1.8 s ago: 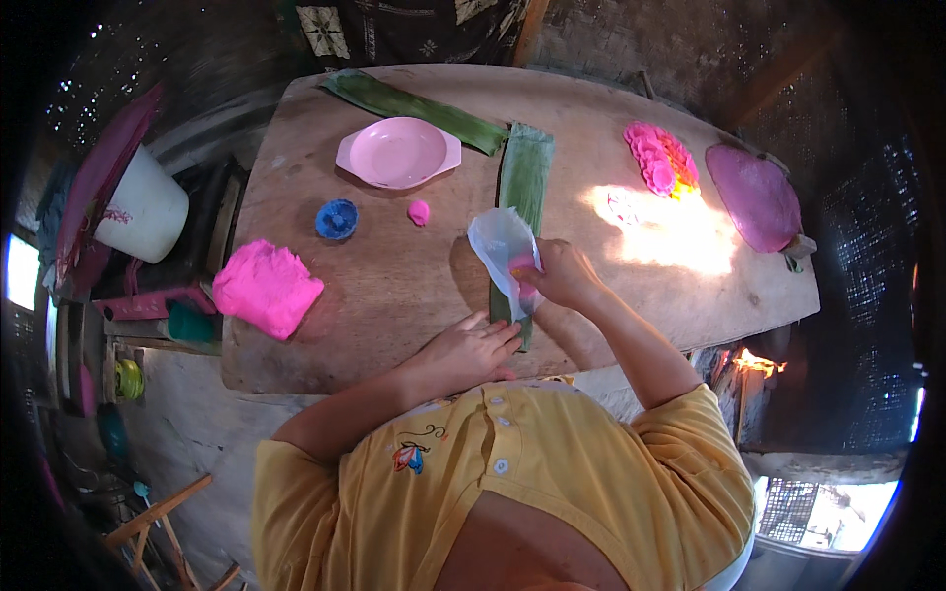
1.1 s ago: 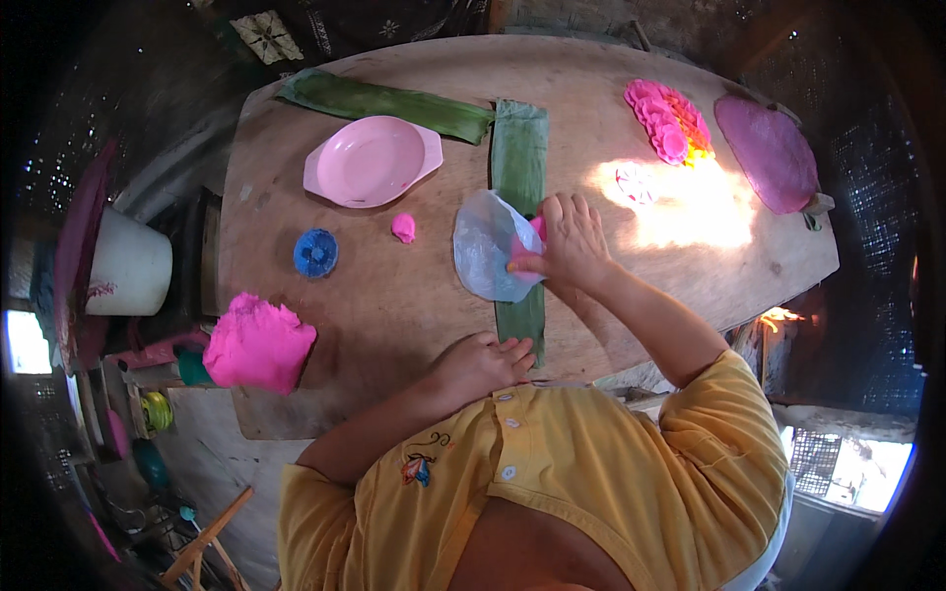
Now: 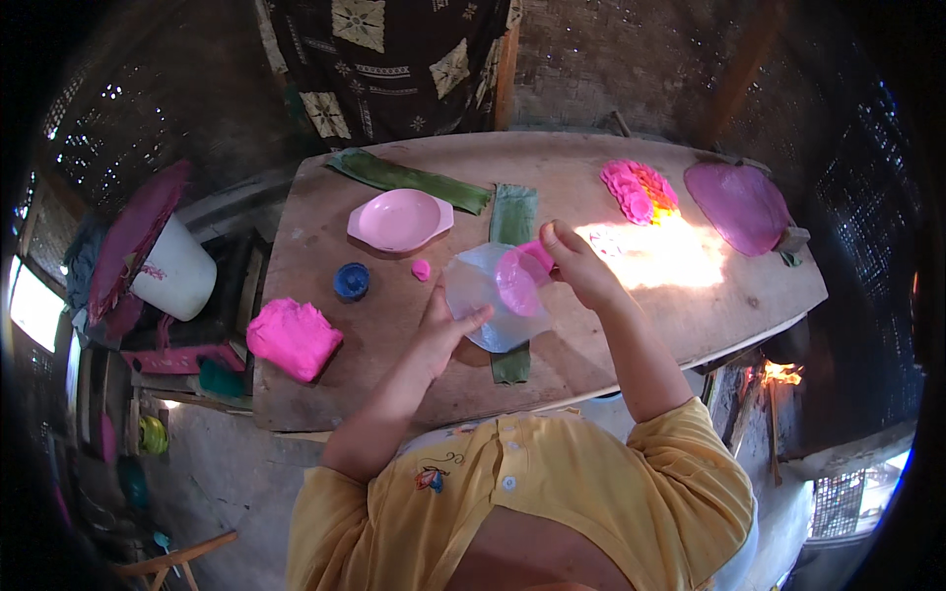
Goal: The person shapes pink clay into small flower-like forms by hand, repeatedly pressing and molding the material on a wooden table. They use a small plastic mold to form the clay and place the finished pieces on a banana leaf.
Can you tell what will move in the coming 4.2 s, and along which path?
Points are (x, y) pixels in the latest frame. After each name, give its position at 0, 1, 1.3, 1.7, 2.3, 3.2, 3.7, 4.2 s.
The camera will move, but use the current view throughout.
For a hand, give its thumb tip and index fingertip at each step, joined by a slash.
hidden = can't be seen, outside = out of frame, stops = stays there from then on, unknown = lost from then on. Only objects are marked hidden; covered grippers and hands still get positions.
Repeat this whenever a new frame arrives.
round translucent plastic sheet: (491, 298) (468, 337) stops
pink clay petal piece: (523, 276) (477, 256) (487, 259) (490, 264) (494, 269) (499, 316) (487, 305) (485, 299)
left hand: (483, 306)/(440, 266) (464, 259)/(454, 244) (470, 269)/(462, 251) (475, 276)/(464, 257) (479, 286)/(468, 265) (462, 263)/(496, 297) (470, 277)/(488, 289) (463, 277)/(479, 276)
right hand: (541, 227)/(537, 244) (477, 333)/(476, 260) (484, 314)/(492, 245) (483, 330)/(490, 257) (498, 312)/(500, 252) (497, 292)/(503, 236) (501, 291)/(512, 238) (505, 279)/(510, 243)

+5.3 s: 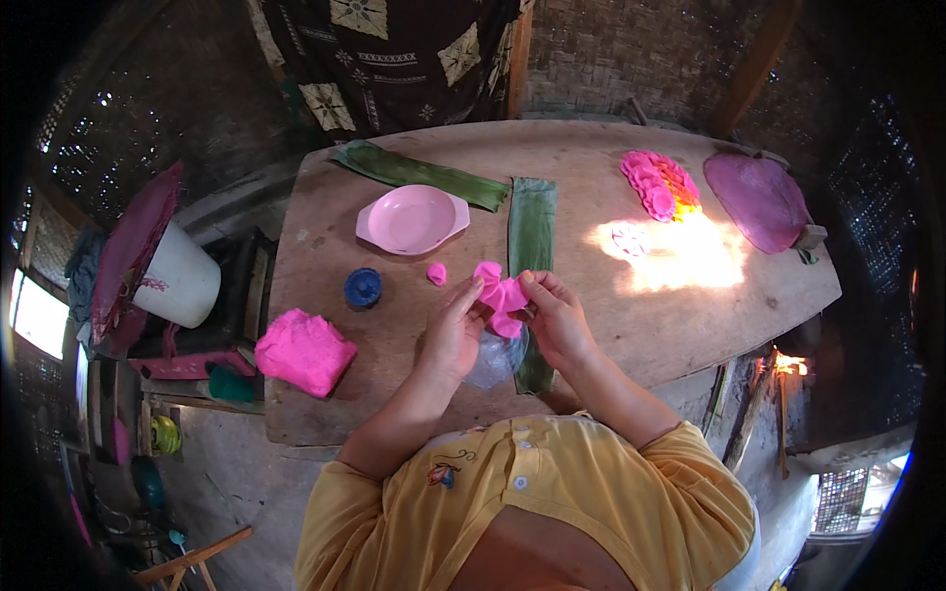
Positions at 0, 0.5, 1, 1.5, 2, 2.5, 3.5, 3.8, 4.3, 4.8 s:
pink clay petal piece: (501, 297) (506, 299) (504, 299) (500, 303) (506, 309) (503, 308) (515, 276) (622, 228) (636, 241) hidden
left hand: (473, 280)/(486, 274) (491, 292)/(493, 277) (495, 295)/(491, 274) (501, 306)/(495, 278) (502, 310)/(493, 284) (504, 307)/(484, 275) (449, 282)/(493, 271) stops
right hand: (530, 275)/(521, 279) (525, 285)/(524, 277) (520, 289)/(520, 282) (514, 302)/(512, 287) (513, 301)/(513, 259) (515, 296)/(517, 253) (512, 292)/(514, 269) (617, 246)/(620, 237) (645, 255)/(641, 245) (640, 247)/(632, 227)

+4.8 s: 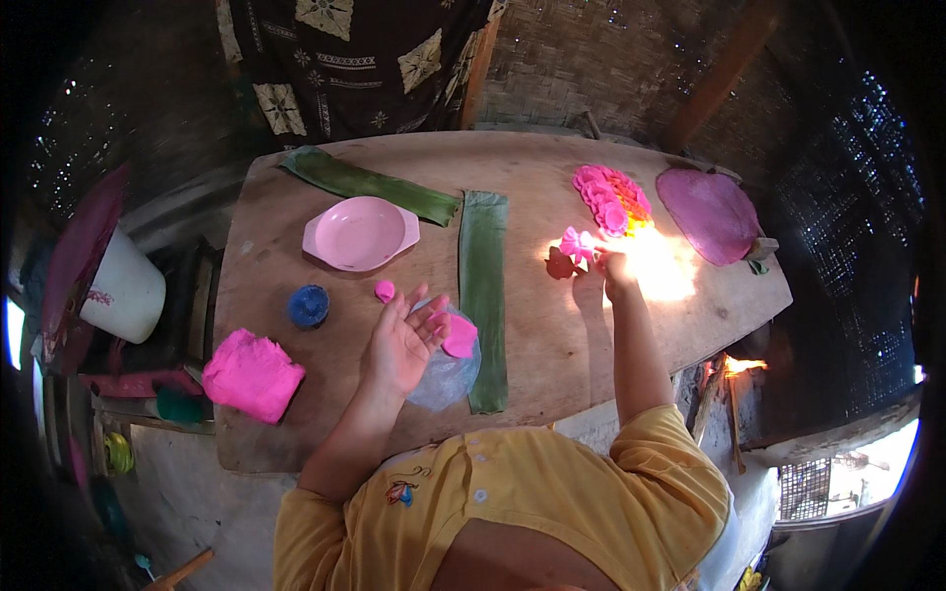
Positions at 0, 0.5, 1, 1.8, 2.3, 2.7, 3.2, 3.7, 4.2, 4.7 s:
pink clay flower: (578, 247) (473, 264) (408, 340) (396, 346) (416, 343) (571, 232) (614, 234) stops
flattened pink clay piece: (458, 335) (458, 335) (458, 335) (458, 335) (458, 335) (458, 335) (458, 335) (458, 335) (451, 336) (483, 299)
left hand: (397, 294)/(424, 289) (341, 255)/(361, 240) (346, 264)/(375, 244) (343, 269)/(370, 237) (342, 282)/(375, 252) (379, 358)/(373, 306) (329, 379)/(313, 338) (351, 300)/(346, 287) (394, 290)/(390, 275) (463, 302)/(428, 277)
right hand: (590, 261)/(583, 241) (484, 304)/(461, 263) (447, 344)/(416, 327) (452, 344)/(411, 336) (424, 345)/(417, 304) (564, 235)/(580, 197) (620, 233)/(631, 198) (533, 250)/(532, 229) (440, 331)/(445, 303) (482, 273)/(455, 281)

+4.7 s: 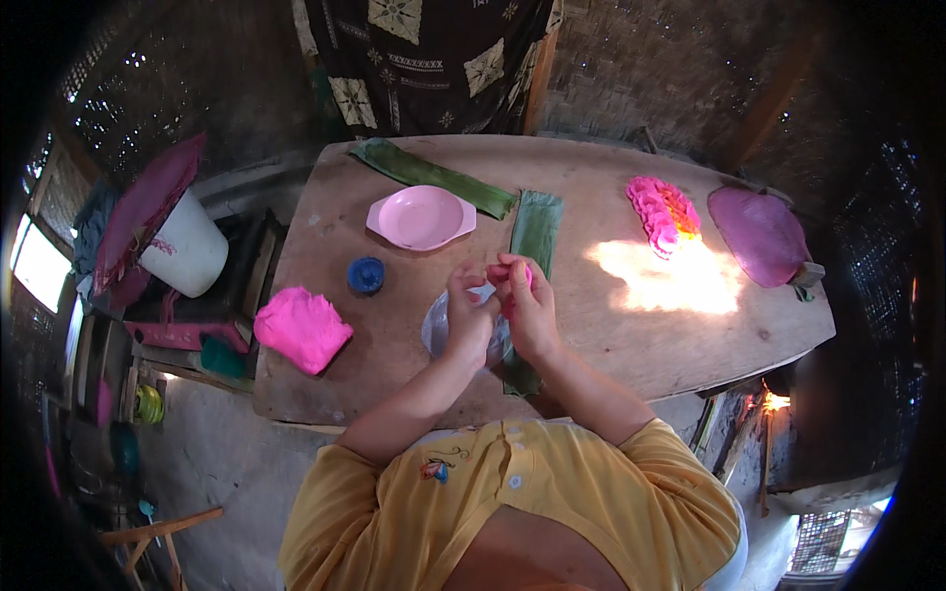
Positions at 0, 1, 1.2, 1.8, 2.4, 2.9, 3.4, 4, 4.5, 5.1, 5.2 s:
flattened pink clay piece: (525, 276) (429, 311) (431, 309) (436, 304) (457, 309) (414, 315) (394, 318) (376, 323) stops
left hand: (509, 287)/(480, 263) (395, 278)/(463, 223) (354, 265)/(419, 193) (400, 240)/(439, 165) (425, 256)/(485, 206) (471, 277)/(519, 238) (369, 265)/(401, 241) (343, 278)/(374, 250) stops
right hand: (529, 260)/(504, 266) (380, 372)/(429, 161) (386, 442)/(343, 253) (446, 322)/(467, 147) (446, 373)/(453, 208) (456, 490)/(404, 405) (480, 197)/(476, 193) (409, 251)/(416, 212) (412, 272)/(408, 237) unknown

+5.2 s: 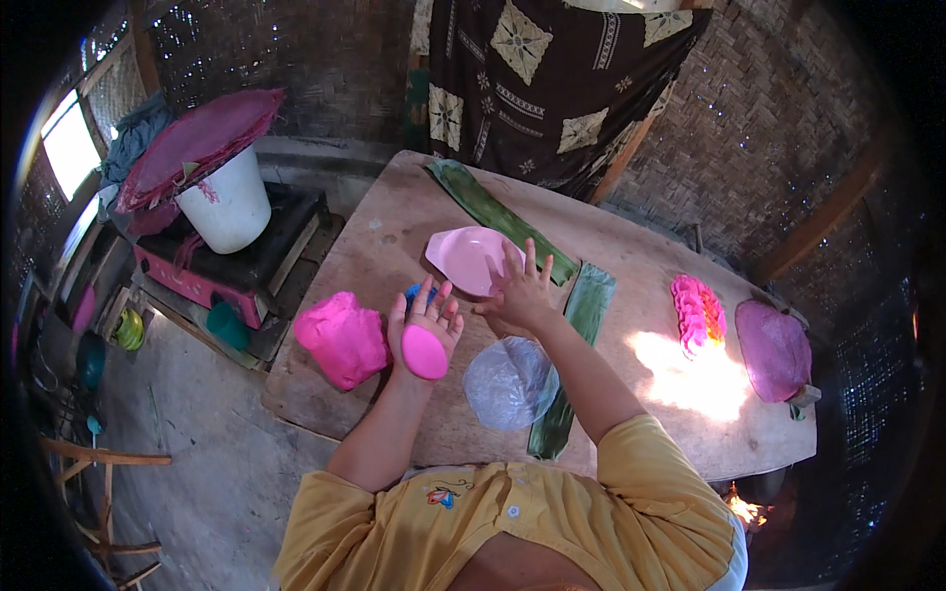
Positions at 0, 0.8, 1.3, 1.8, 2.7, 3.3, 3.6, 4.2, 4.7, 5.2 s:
round translucent plastic sheet: (510, 383) (510, 383) (520, 385) (563, 352) (563, 363) (632, 343) (549, 382) (558, 366) (567, 318) (549, 379)
flattened pink clay piece: (423, 352) (507, 392) (591, 393) (603, 378) (567, 375) (635, 361) (563, 391) (567, 389) (588, 318) (573, 390)
left hand: (397, 295)/(429, 280) (486, 311)/(507, 296) (508, 348)/(490, 325) (562, 351)/(550, 344) (544, 348)/(530, 323) (546, 456)/(556, 425) (529, 477)/(542, 445) stops
right hand: (480, 316)/(486, 267) (499, 384)/(505, 325) (581, 398)/(578, 391) (605, 378)/(601, 365) (565, 381)/(568, 355) (634, 355)/(627, 336) (556, 394)/(569, 380) (554, 400)/(587, 367) (570, 330)/(604, 309) (555, 388)/(583, 363)

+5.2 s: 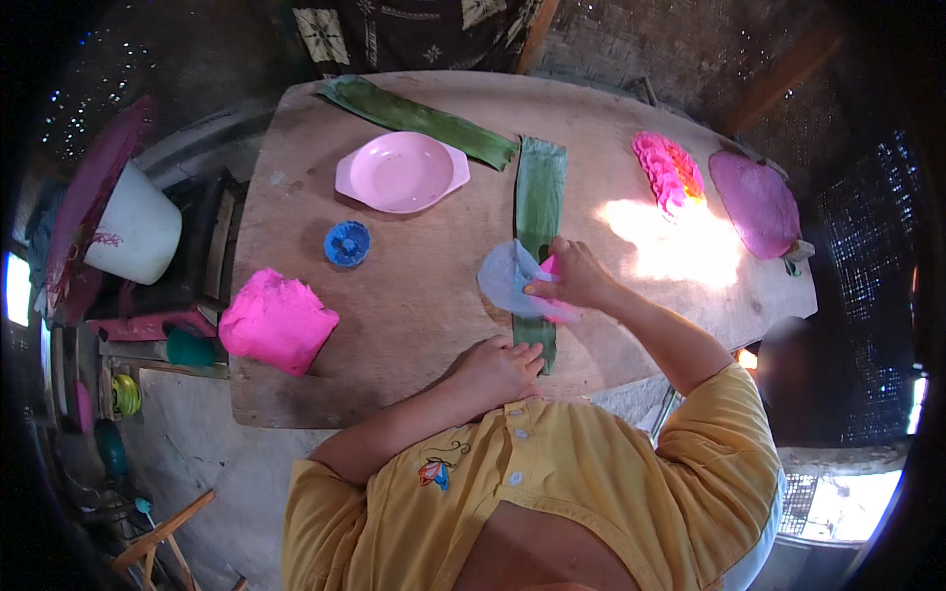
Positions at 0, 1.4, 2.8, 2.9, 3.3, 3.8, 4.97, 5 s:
round translucent plastic sheet: (519, 281) (472, 302) (420, 295) stops
flattened pink clay piece: (550, 284) (583, 258) (539, 251) (540, 253) (520, 252) (510, 320) (508, 259) (509, 259)
left hand: (535, 396)/(533, 363) (436, 292)/(406, 215) (514, 273)/(500, 232) (516, 276)/(502, 236) (481, 279)/(478, 246) (474, 219)/(514, 274) (425, 227)/(483, 232) (426, 228)/(484, 234)
right hand: (529, 287)/(554, 251) (580, 253)/(592, 242) (529, 350)/(531, 235) (533, 344)/(536, 234) (603, 289)/(540, 215) (602, 293)/(518, 227) (546, 257)/(527, 256) (549, 255)/(532, 253)

